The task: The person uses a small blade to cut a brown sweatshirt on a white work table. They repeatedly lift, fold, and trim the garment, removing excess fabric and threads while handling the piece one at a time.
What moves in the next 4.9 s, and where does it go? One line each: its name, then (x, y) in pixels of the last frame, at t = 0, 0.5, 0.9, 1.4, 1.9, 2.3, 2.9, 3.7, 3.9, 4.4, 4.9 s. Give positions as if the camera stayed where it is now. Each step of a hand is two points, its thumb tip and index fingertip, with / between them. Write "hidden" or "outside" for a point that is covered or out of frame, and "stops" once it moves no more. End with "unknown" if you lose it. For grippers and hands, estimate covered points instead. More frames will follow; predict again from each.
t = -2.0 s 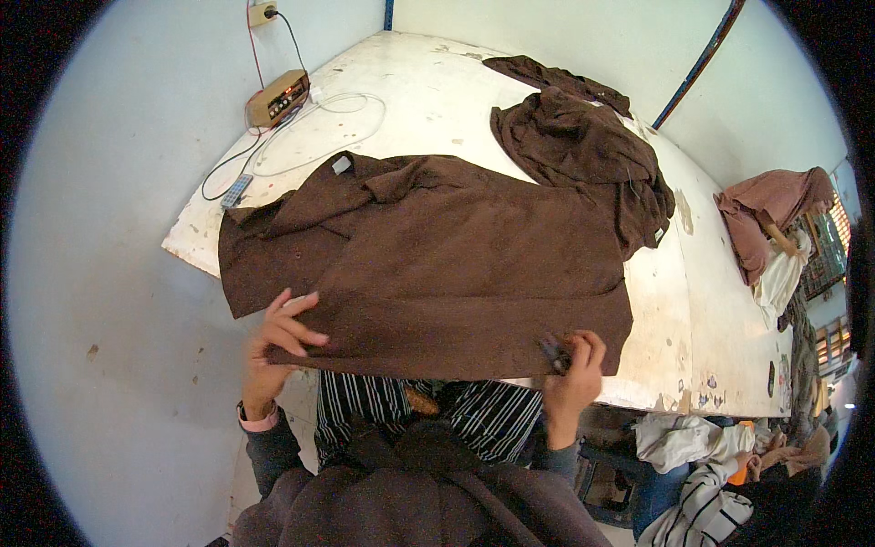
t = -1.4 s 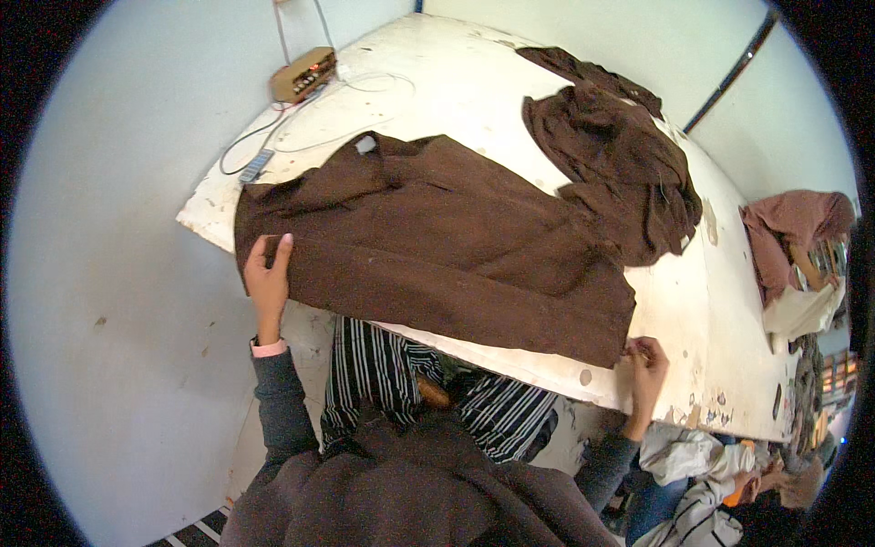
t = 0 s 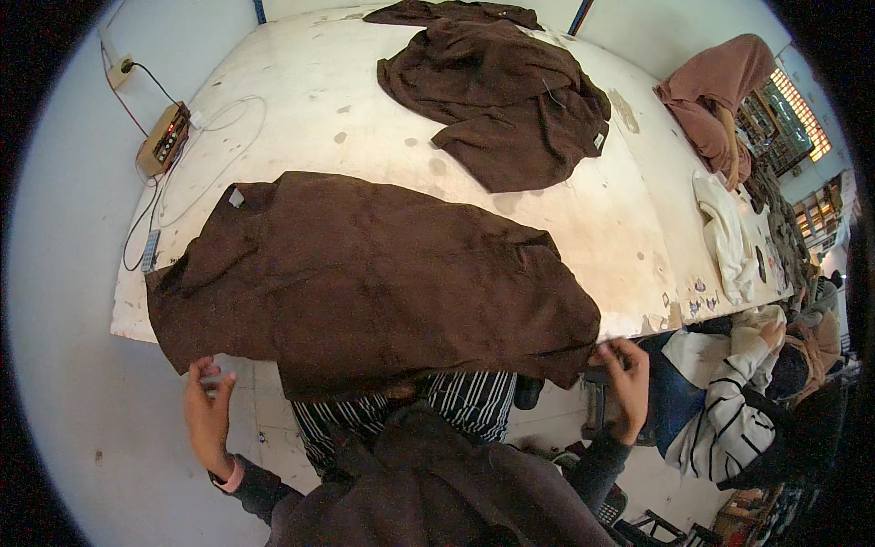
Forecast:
brown shirt: (372, 284) (368, 283) (367, 285) (379, 291) (377, 286) (365, 281) (356, 292) (344, 291) (350, 288) (398, 292) (599, 500)
small black thread snips: (617, 357) (540, 265) (536, 263) (581, 270) (625, 266) (649, 264) (556, 283) (563, 284) (566, 294) (605, 365) (696, 541)
left hand: (231, 377)/(209, 360) (302, 319)/(254, 278) (296, 325)/(251, 278) (274, 332)/(237, 276) (279, 334)/(239, 273) (284, 331)/(234, 274) (271, 320)/(245, 298) (228, 306)/(219, 297) (246, 289)/(239, 287) (339, 290)/(301, 248) (495, 473)/(530, 448)
right hand: (600, 348)/(597, 354) (533, 265)/(530, 249) (509, 260)/(513, 245) (562, 261)/(559, 247) (610, 256)/(601, 259) (632, 243)/(643, 238) (544, 285)/(547, 261) (548, 285)/(550, 263) (550, 290)/(565, 250) (595, 377)/(602, 345) (685, 531)/(684, 517)

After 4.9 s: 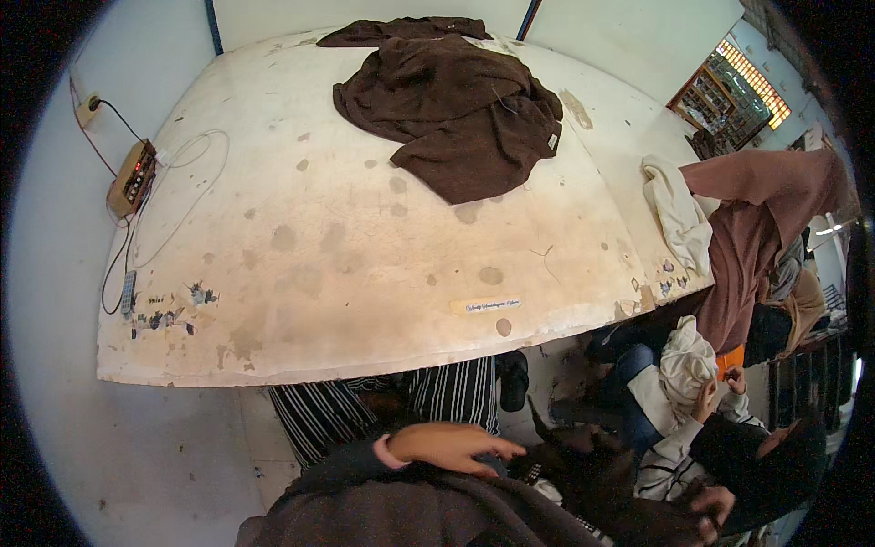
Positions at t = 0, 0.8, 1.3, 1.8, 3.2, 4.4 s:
brown shirt: (455, 115) (455, 115) (455, 109) (384, 95) (434, 54) (347, 163)
brown shirt: hidden hidden hidden hidden (512, 309) (240, 139)
small black thread snips: (707, 509) (476, 45) hidden hidden hidden (409, 133)
left hand: (495, 473)/(525, 445) (286, 335)/(267, 311) (302, 328)/(287, 307) (294, 333)/(259, 299) (439, 259)/(402, 194) (281, 210)/(279, 205)
right hand: (694, 501)/(689, 488) (455, 43)/(441, 26) (505, 140)/(539, 151) (337, 218)/(324, 203) unknown

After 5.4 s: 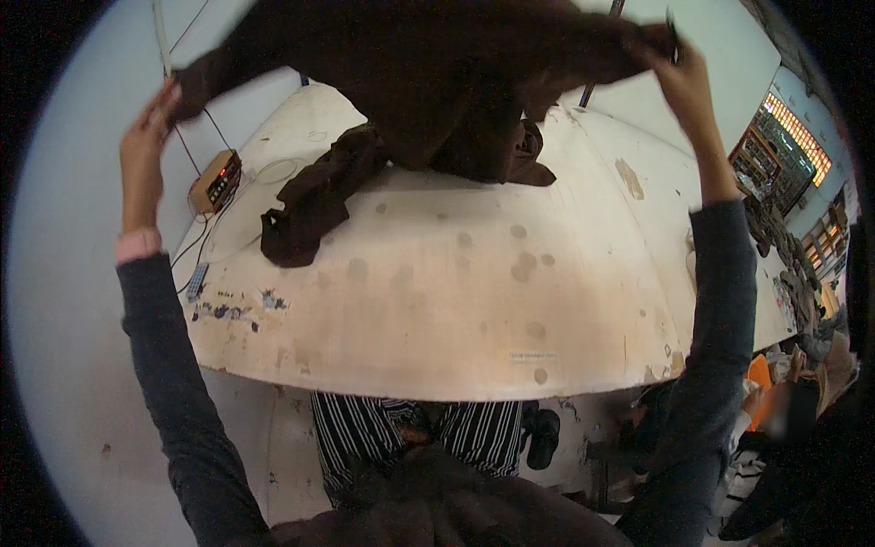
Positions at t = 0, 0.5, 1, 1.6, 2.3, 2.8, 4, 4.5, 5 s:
brown shirt: (431, 68) (400, 279) (400, 275) (413, 297) (447, 345) (473, 352) (435, 265) (437, 268) (437, 275)
small black thread snips: (673, 38) (571, 389) (527, 343) (492, 352) (549, 320) (656, 250) (482, 391) (445, 399) (447, 407)
left hand: (171, 96)/(171, 85) (235, 302)/(219, 282) (422, 377)/(416, 339) (412, 341)/(435, 323) (422, 443)/(478, 399) (410, 359)/(438, 331) (285, 292)/(273, 280) (386, 364)/(361, 367) (414, 400)/(412, 380)
right hand: (633, 45)/(633, 31) (543, 400)/(540, 375) (514, 343)/(512, 322) (465, 360)/(504, 326) (701, 448)/(722, 397) (581, 301)/(575, 203) (484, 395)/(468, 379) (409, 407)/(423, 370) (424, 413)/(429, 378)

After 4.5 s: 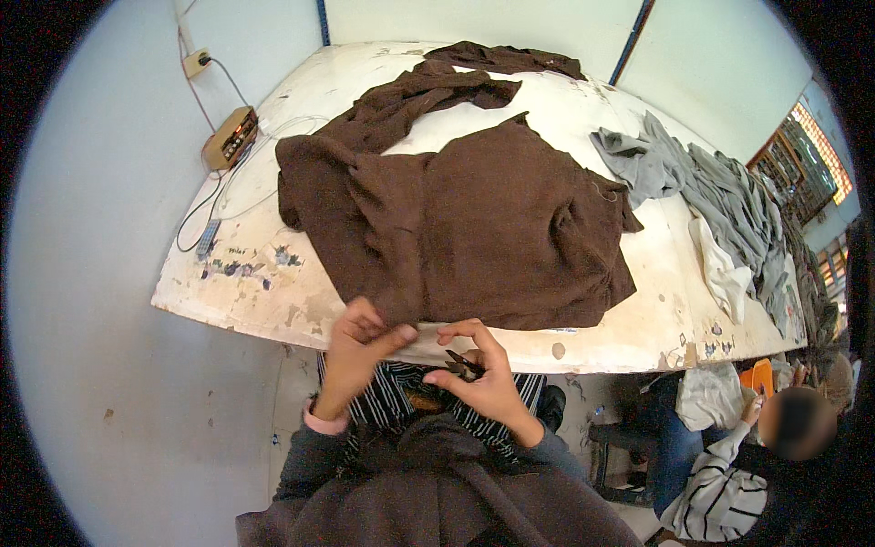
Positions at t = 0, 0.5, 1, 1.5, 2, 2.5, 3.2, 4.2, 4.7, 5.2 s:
brown shirt: (465, 230) (465, 237) (461, 241) (462, 239) (460, 242) (461, 239) (468, 244) (469, 243) (468, 253) (474, 254)
small black thread snips: (465, 365) (465, 375) (487, 379) (486, 367) (468, 367) (500, 359) (500, 367) (473, 371) (628, 264) (546, 312)
left hand: (406, 327)/(380, 327) (434, 365)/(432, 344) (409, 356)/(411, 338) (424, 353)/(416, 341) (426, 356)/(416, 343) (429, 355)/(438, 344) (450, 354)/(446, 354) (435, 340)/(439, 314) (178, 318)/(182, 301) (366, 339)/(387, 309)
right hand: (428, 372)/(444, 334) (440, 379)/(449, 343) (467, 382)/(467, 352) (461, 369)/(479, 349) (445, 369)/(462, 351) (465, 359)/(482, 329) (479, 361)/(491, 347) (466, 374)/(476, 367) (608, 256)/(618, 255) (523, 312)/(517, 293)

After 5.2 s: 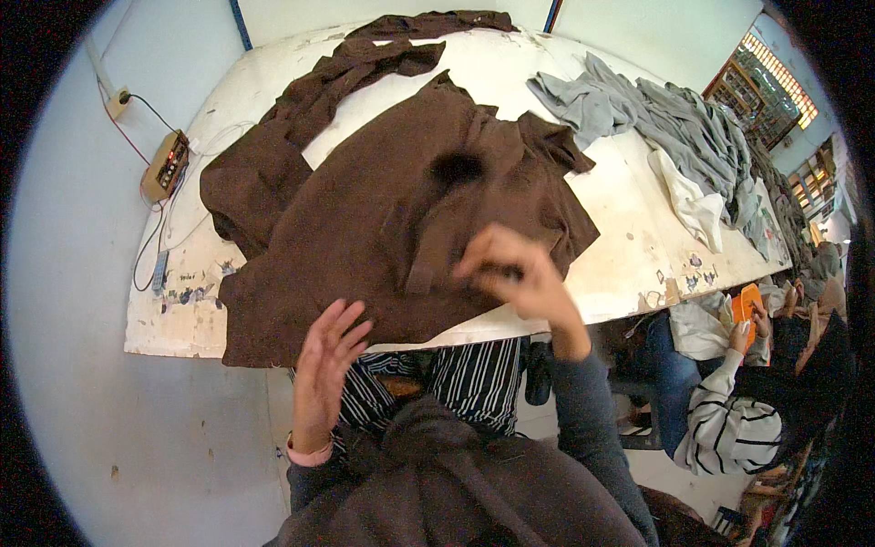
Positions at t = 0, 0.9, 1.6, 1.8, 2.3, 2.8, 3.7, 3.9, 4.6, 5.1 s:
brown shirt: (410, 226) (400, 234) (406, 244) (403, 245) (404, 245) (405, 245) (399, 245) (399, 243) (395, 246) (391, 240)
small black thread snips: (500, 273) (475, 325) (512, 331) (506, 331) (481, 348) (488, 353) (482, 347) (537, 324) (670, 257) (591, 275)
left hand: (315, 338)/(335, 302) (413, 323)/(409, 286) (438, 330)/(464, 330) (439, 335)/(465, 329) (442, 336)/(463, 326) (438, 328)/(460, 325) (445, 328)/(452, 325) (417, 316)/(416, 286) (324, 362)/(313, 333) (210, 307)/(216, 305)
right hand: (476, 278)/(464, 259) (442, 318)/(460, 300) (474, 322)/(493, 305) (474, 324)/(501, 306) (461, 355)/(480, 338) (467, 352)/(484, 340) (459, 358)/(481, 325) (542, 296)/(544, 282) (620, 250)/(628, 237) (568, 279)/(565, 263)

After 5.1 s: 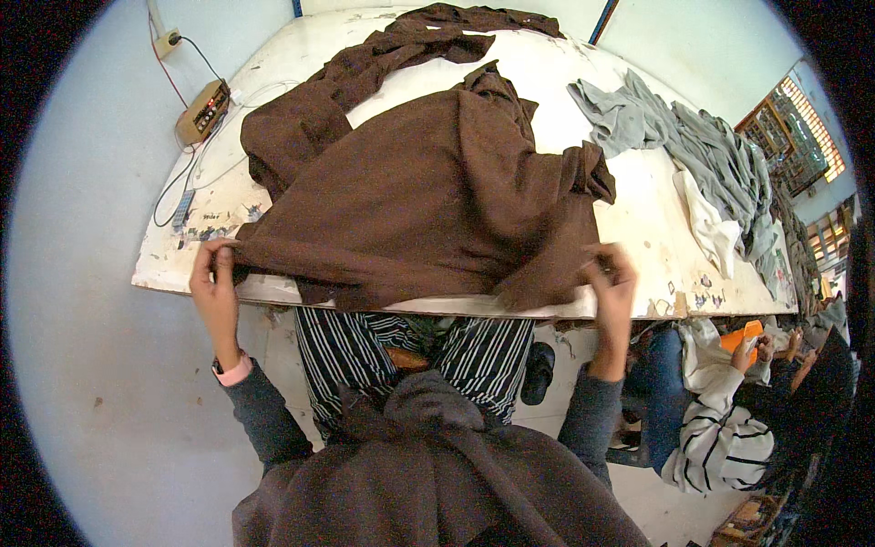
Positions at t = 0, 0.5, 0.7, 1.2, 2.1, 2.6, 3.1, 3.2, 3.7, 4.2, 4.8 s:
brown shirt: (424, 205) (419, 217) (420, 216) (416, 211) (417, 223) (422, 223) (410, 230) (410, 229) (406, 231) stops
small black thread snips: (606, 269) (581, 323) (498, 336) (459, 336) (472, 362) (489, 351) (482, 348) (490, 344) (484, 354) (531, 332) (544, 317)
left hand: (231, 246)/(237, 246) (278, 298)/(257, 289) (372, 340)/(359, 331) (400, 333)/(416, 314) (438, 350)/(451, 357) (435, 352)/(440, 347) (441, 353)/(449, 348) (439, 351)/(449, 354) (445, 357)/(447, 350) (384, 347)/(380, 313) (336, 318)/(342, 316)
right hand: (584, 270)/(582, 255) (561, 302)/(563, 301) (490, 332)/(495, 322) (435, 336)/(455, 315) (461, 363)/(471, 330) (456, 356)/(466, 328) (463, 353)/(474, 331) (467, 348)/(481, 329) (465, 349)/(471, 331) (514, 330)/(506, 298) (528, 317)/(524, 298)

